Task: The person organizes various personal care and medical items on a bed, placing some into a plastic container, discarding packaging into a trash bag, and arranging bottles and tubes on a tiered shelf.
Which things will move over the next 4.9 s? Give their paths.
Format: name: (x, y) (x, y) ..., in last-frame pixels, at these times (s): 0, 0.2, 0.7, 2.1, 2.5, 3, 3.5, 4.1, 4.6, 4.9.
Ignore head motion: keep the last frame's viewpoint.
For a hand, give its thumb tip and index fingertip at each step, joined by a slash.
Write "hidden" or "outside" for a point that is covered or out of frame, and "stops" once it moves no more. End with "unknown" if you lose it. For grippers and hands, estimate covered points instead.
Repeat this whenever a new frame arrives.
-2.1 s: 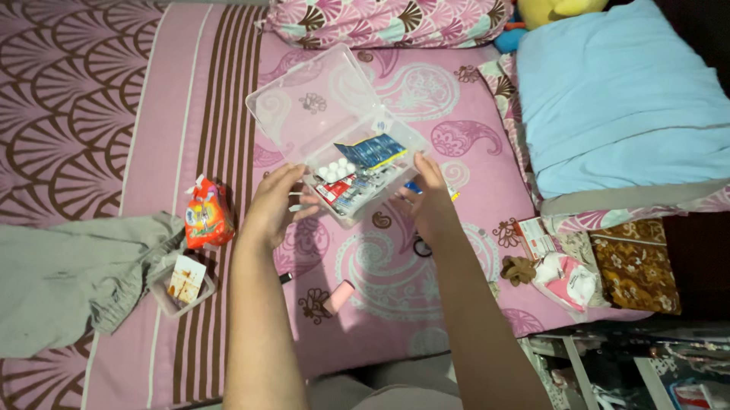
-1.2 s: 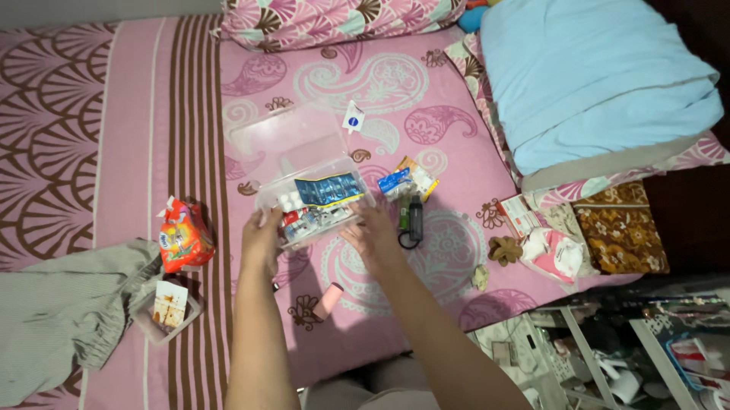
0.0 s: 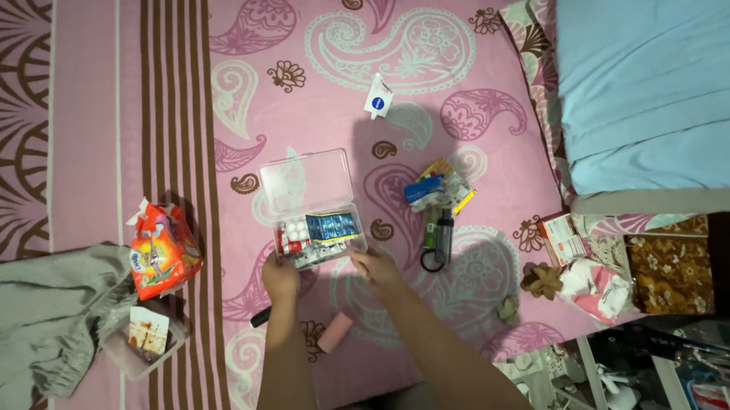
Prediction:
clear plastic medicine box with hinged lid: (314, 219) (320, 216) (330, 218) (330, 218) (330, 218) (330, 218) (330, 218) hidden hidden hidden
dark spray bottle with clear cap: (444, 236) (444, 236) (451, 235) (441, 178) (511, 205) (697, 391) outside outside outside outside
left hand: (286, 256)/(286, 248) (294, 242)/(276, 238) (367, 205)/(356, 184) (464, 209)/(453, 179) (561, 294)/(554, 239) outside outside outside outside outside
right hand: (353, 254)/(350, 244) (358, 252)/(355, 246) (451, 249)/(456, 247) (447, 222)/(464, 192) (543, 304)/(570, 254) outside outside outside outside outside

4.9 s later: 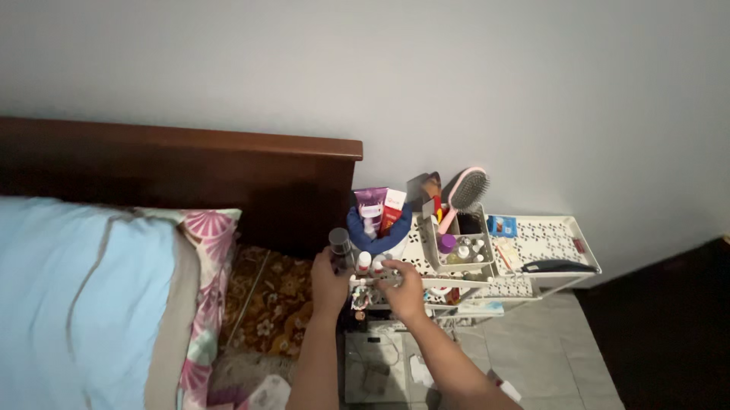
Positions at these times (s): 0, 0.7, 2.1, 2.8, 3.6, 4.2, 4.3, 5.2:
dark spray bottle with clear cap: (340, 249) (375, 200) (363, 227) (359, 239) (358, 238) (354, 234) (353, 234) (343, 245)
small white bottle with red base: (379, 269) (379, 269) (379, 269) (379, 269) (400, 272) hidden hidden (391, 271)
white bottle cap with red and yellow label: (380, 262) (380, 262) (380, 262) (380, 262) (398, 266) stops
small capped white and red bottle: (364, 263) (364, 263) (364, 263) (364, 263) (381, 265) (380, 254) (380, 256) (369, 257)
left hand: (354, 268)/(342, 249) (378, 232)/(372, 208) (362, 261)/(359, 248) (362, 260)/(358, 251) (363, 263)/(355, 245) (360, 258)/(353, 242) (360, 258)/(354, 244) (348, 260)/(335, 228)
right hand: (379, 283)/(386, 264) (372, 218)/(380, 205) (357, 240)/(364, 231) (382, 242)/(387, 225) (382, 260)/(387, 248) (372, 256)/(380, 245) (373, 260)/(382, 247) (380, 260)/(388, 246)

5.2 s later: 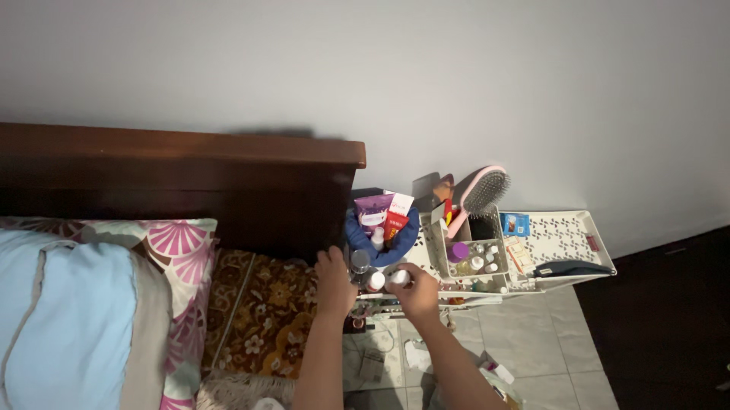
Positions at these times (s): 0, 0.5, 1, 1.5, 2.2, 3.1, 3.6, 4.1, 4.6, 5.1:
small white bottle with red base: (394, 285) (425, 246) (460, 273) (458, 267) (456, 284) (415, 263) (442, 271) (443, 249) (448, 253) (433, 264)
white bottle cap with red and yellow label: (400, 277) (458, 235) (490, 253) (559, 239) (496, 258) (535, 253) (492, 279) (491, 287) (515, 245) (463, 242)
left hand: (351, 285)/(336, 248) (441, 253)/(430, 235) (442, 253)/(458, 275) (424, 252)/(453, 268) (414, 250)/(464, 295) (393, 251)/(420, 286) (396, 258)/(429, 273) (415, 260)/(440, 271) (415, 261)/(438, 287) (421, 260)/(432, 274)
right hand: (389, 286)/(398, 268) (458, 224)/(460, 225) (511, 242)/(497, 229) (606, 233)/(575, 204) (510, 239)/(498, 220) (565, 220)/(543, 192) (441, 273)/(446, 249) (453, 280)/(446, 231) (532, 237)/(535, 203) (480, 243)/(469, 199)

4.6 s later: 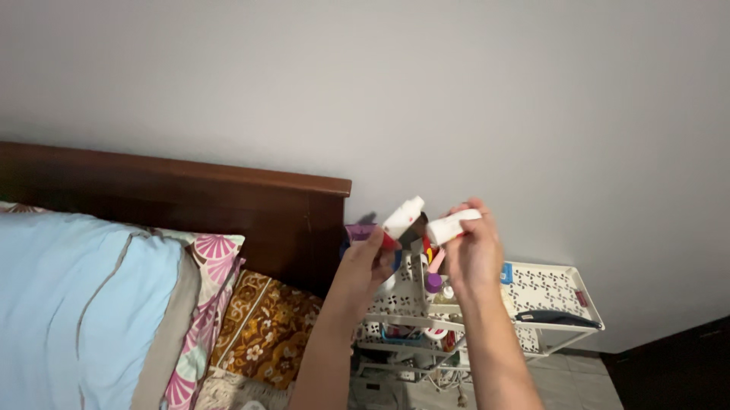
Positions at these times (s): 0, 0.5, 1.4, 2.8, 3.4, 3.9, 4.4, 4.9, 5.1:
small white bottle with red base: (398, 223) (395, 238) (385, 251) hidden hidden hidden hidden hidden hidden
white bottle cap with red and yellow label: (453, 225) (416, 223) (410, 246) hidden hidden hidden hidden hidden hidden
left hand: (376, 228)/(396, 252) (390, 238)/(401, 252) (385, 257)/(370, 250) (396, 265)/(392, 254) (403, 253)/(396, 246) (431, 257)/(423, 249) (432, 316)/(423, 306) outside/(323, 401) outside
right hand: (466, 220)/(471, 198) (425, 221)/(422, 195) (401, 251)/(407, 242) (391, 296)/(402, 278) (405, 258)/(411, 249) (457, 259)/(451, 248) (472, 308)/(462, 293) (355, 398)/(343, 367) outside

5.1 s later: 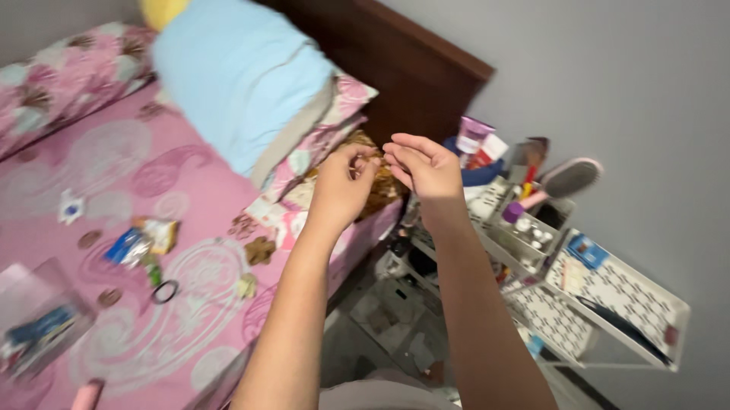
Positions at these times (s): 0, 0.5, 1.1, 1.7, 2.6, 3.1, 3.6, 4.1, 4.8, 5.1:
orange and white windowed carton: (268, 213) hidden hidden hidden (266, 223) (232, 190) (187, 161) (221, 188) (372, 246) (467, 294)
left hand: (378, 161)/(371, 152) (240, 221)/(232, 214) (91, 326)/(90, 318) (201, 255)/(200, 252) (251, 226)/(254, 227) (225, 214)/(226, 216) (178, 173)/(175, 176) (208, 191)/(213, 177) (356, 240)/(360, 228) (444, 282)/(448, 276)
right hand: (399, 148)/(395, 137) (243, 205)/(240, 193) (103, 299)/(101, 286) (233, 238)/(232, 232) (272, 246)/(279, 218) (237, 211)/(247, 193) (217, 154)/(196, 159) (257, 182)/(235, 179) (387, 269)/(389, 258) (479, 314)/(478, 305)

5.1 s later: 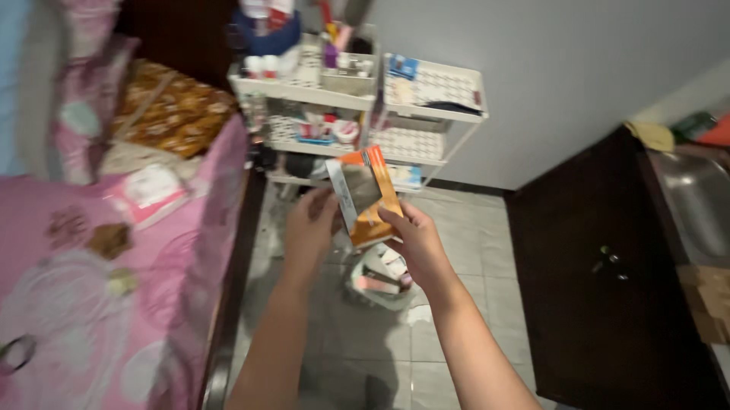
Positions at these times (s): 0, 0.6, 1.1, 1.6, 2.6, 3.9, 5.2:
orange and white windowed carton: (365, 197) (436, 237) (426, 262) (412, 255) (392, 245) stops
thin gray cable: hidden (319, 211) (319, 211) (319, 211) (319, 211) (319, 211) (326, 232)
left hand: (333, 199)/(334, 191) (415, 249)/(411, 244) (417, 270)/(414, 267) (419, 259)/(414, 255) (352, 197)/(349, 191) (326, 236)/(324, 235) (326, 232)/(330, 237)
right hand: (385, 211)/(379, 203) (447, 242)/(448, 237) (433, 258)/(430, 259) (427, 260)/(429, 248) (366, 194)/(362, 189) (327, 229)/(328, 224) (332, 217)/(331, 214)

